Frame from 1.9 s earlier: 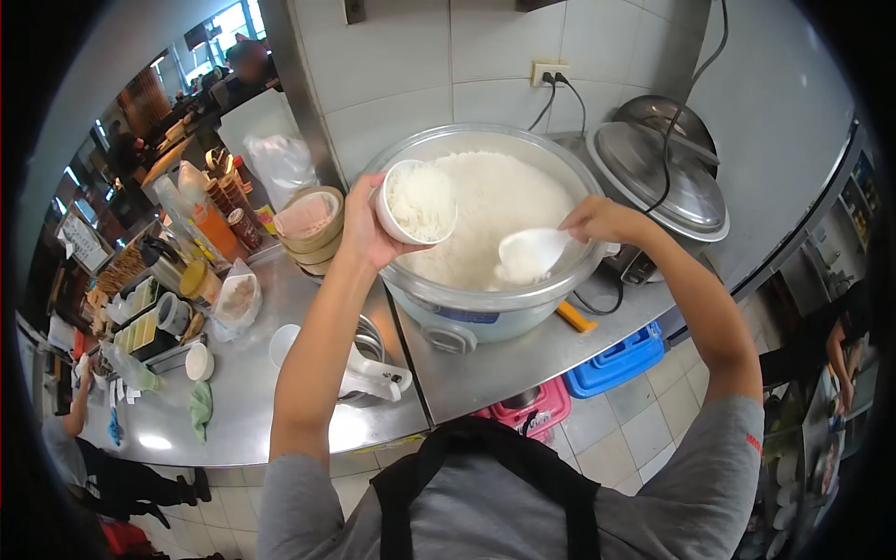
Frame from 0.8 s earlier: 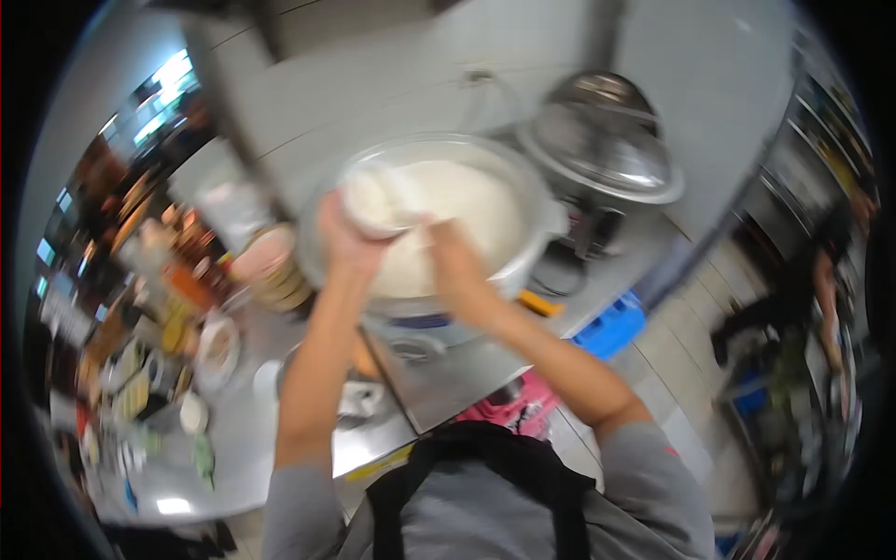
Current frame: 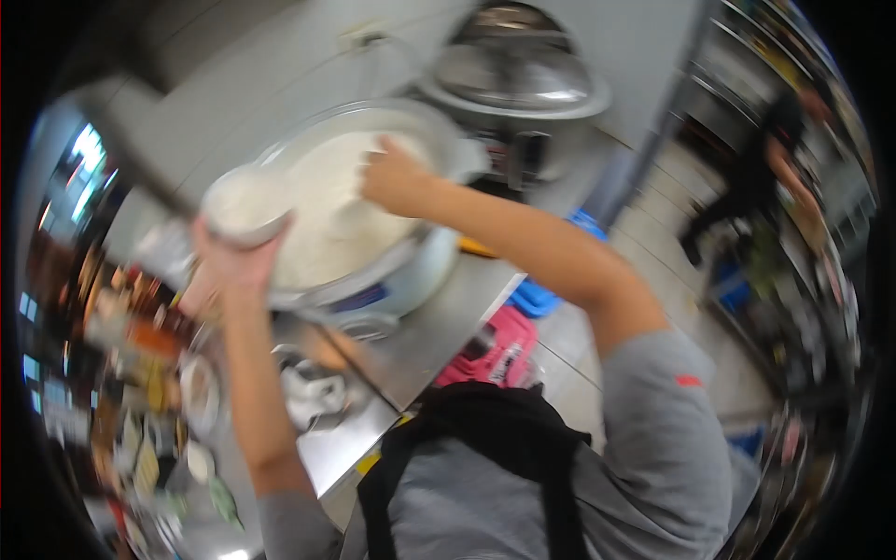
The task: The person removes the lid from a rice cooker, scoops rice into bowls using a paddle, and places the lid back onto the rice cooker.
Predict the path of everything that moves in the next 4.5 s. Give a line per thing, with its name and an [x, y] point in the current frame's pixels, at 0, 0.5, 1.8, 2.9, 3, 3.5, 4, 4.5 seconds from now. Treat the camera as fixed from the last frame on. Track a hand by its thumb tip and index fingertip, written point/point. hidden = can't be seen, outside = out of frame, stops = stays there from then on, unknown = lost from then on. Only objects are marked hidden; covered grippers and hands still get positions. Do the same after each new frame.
small white bowl: [246, 207] [251, 224] [261, 228] [197, 395] [203, 410] [241, 450] [253, 470] [267, 489]
white plastic rice paddle: [356, 207] [358, 199] [294, 158] [174, 387] [178, 381] [199, 431] [233, 479] [228, 509]
left hand: [201, 211]/[232, 188] [196, 225]/[230, 203] [201, 228]/[238, 205] [171, 455]/[158, 412] [168, 460]/[164, 415] [197, 483]/[206, 448] [217, 501]/[221, 469] [227, 520]/[232, 489]
right hand: [382, 192]/[380, 190] [388, 170]/[382, 173] [337, 205]/[313, 190] [241, 396]/[199, 383] [241, 371]/[196, 370] [251, 407]/[219, 419] [277, 439]/[247, 459] [244, 463]/[224, 486]

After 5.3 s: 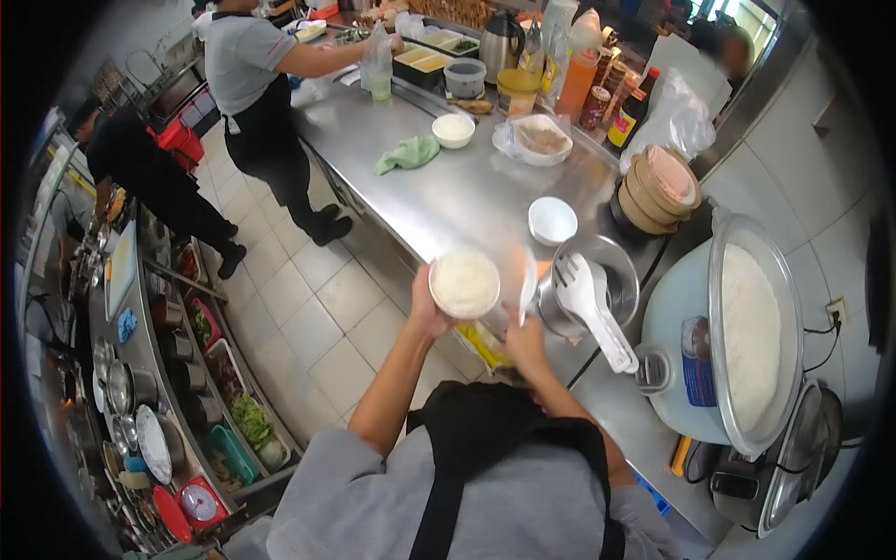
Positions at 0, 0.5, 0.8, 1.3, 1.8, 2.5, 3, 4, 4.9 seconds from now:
small white bowl: [465, 284] [469, 226] [457, 159] stops
small white bowl: [552, 221] [552, 221] [552, 221] [522, 220] [448, 277] [459, 290] [472, 300] [566, 295] [768, 308]
white plastic rice paddle: [528, 286] [516, 238] [735, 264] [792, 277] [780, 278] [761, 281] [759, 330] [781, 321] [789, 349]
left hand: [436, 258]/[473, 258] [422, 227]/[431, 231] [512, 238]/[508, 231] [505, 236]/[510, 225] [444, 283]/[458, 268] [426, 260]/[476, 256] [432, 267]/[497, 262] [533, 236]/[603, 262] [798, 281]/[782, 289]
right hand: [510, 315]/[507, 305] [490, 270]/[494, 256] [705, 298]/[703, 286] [794, 297]/[792, 299] [773, 297]/[771, 300] [783, 295]/[781, 293] [778, 338]/[776, 338] [783, 355]/[777, 345] [796, 374]/[791, 381]

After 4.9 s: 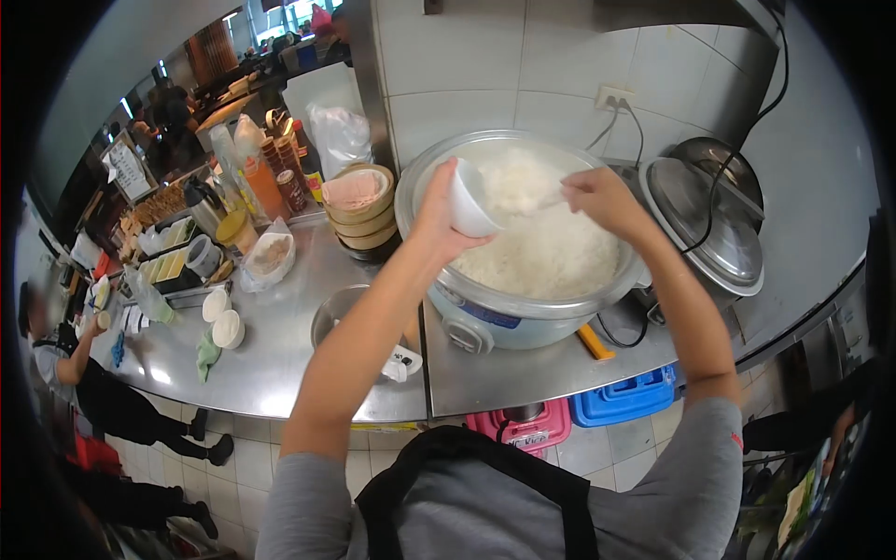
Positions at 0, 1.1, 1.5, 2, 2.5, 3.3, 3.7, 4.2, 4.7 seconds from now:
small white bowl: [472, 200] [415, 200] [428, 200] [505, 198] [483, 195] [437, 203] [452, 197] [488, 200] [483, 179]
white plastic rice paddle: [535, 196] [474, 250] [558, 273] [530, 185] [532, 169] [547, 279] [550, 193] [527, 151] [516, 190]
left hand: [454, 156]/[469, 171] [367, 166]/[417, 169] [383, 162]/[427, 168] [471, 168]/[501, 176] [445, 161]/[485, 164] [393, 173]/[440, 172] [416, 165]/[453, 166] [454, 169]/[488, 177] [441, 163]/[465, 150]
right hand: [570, 200]/[573, 210] [513, 233]/[500, 234] [588, 264]/[592, 268] [564, 230]/[545, 200] [586, 190]/[567, 175] [578, 269]/[565, 268] [587, 217]/[571, 205] [581, 208]/[548, 178] [512, 244]/[520, 204]

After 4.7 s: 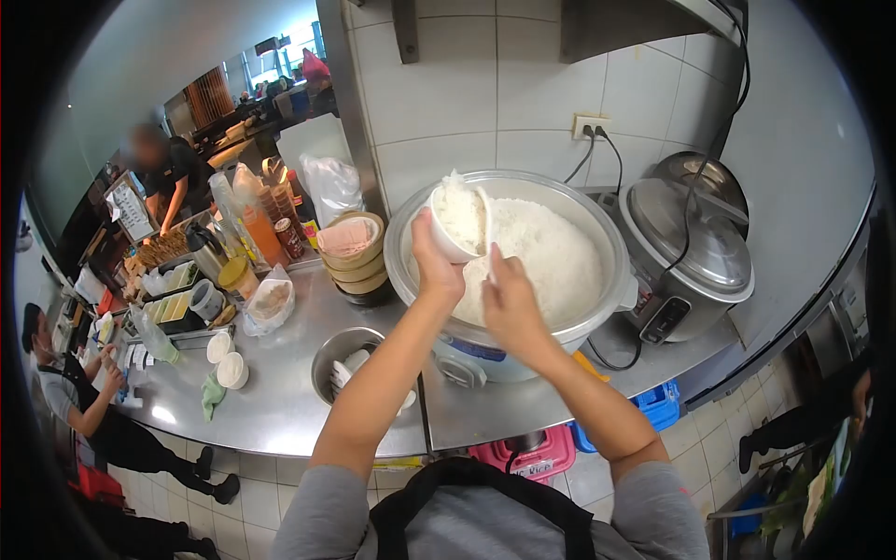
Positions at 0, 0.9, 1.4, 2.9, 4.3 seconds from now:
small white bowl: [459, 223] [447, 241] [439, 256] [321, 378] [299, 430]
white plastic rice paddle: [489, 231] [463, 237] [449, 246] [320, 361] [305, 422]
left hand: [420, 211]/[442, 196] [416, 210]/[453, 214] [402, 222]/[448, 234] [271, 355]/[314, 346] [262, 438]/[283, 407]
right hand: [489, 282]/[494, 243] [506, 292]/[490, 252] [527, 265]/[478, 247] [407, 367]/[355, 358] [369, 434]/[335, 423]

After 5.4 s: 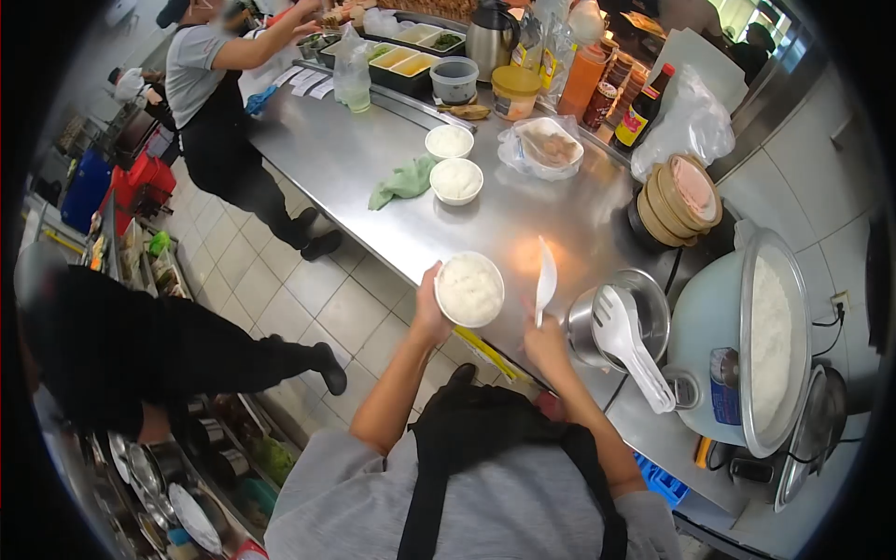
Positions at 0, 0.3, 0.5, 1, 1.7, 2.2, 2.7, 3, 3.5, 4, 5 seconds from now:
small white bowl: [469, 290] [474, 274] [440, 237] [424, 202] stops
white plastic rice paddle: [545, 280] [528, 259] [485, 228] [634, 309] hidden hidden hidden hidden hidden hidden hidden
left hand: [435, 263]/[471, 260] [440, 247]/[458, 260] [396, 238]/[405, 241] [446, 219]/[400, 201] [437, 294]/[396, 293] unknown
right hand: [533, 324]/[533, 288] [495, 305]/[485, 290] [475, 258]/[479, 242] [656, 325]/[663, 318] unknown

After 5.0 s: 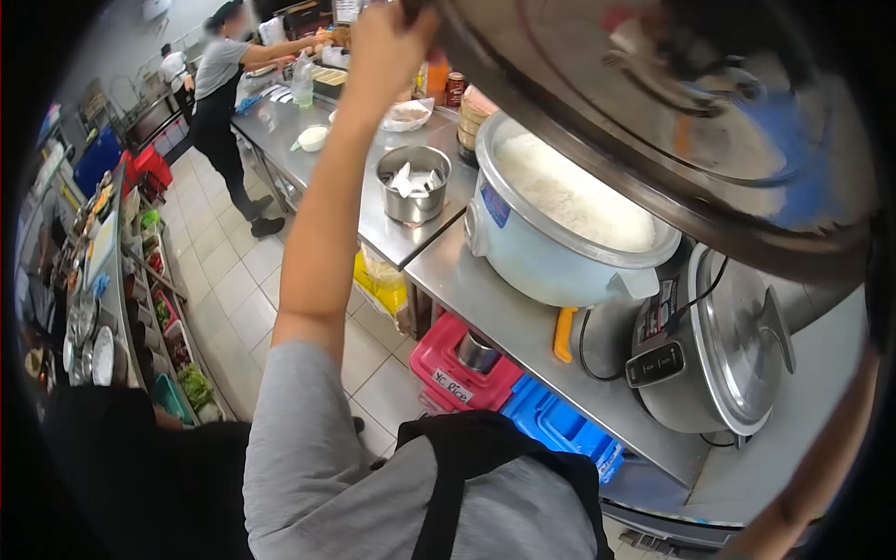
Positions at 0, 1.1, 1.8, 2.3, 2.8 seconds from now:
round steel rice cooker lid: hidden [594, 182] [582, 178] [580, 175] [740, 289]

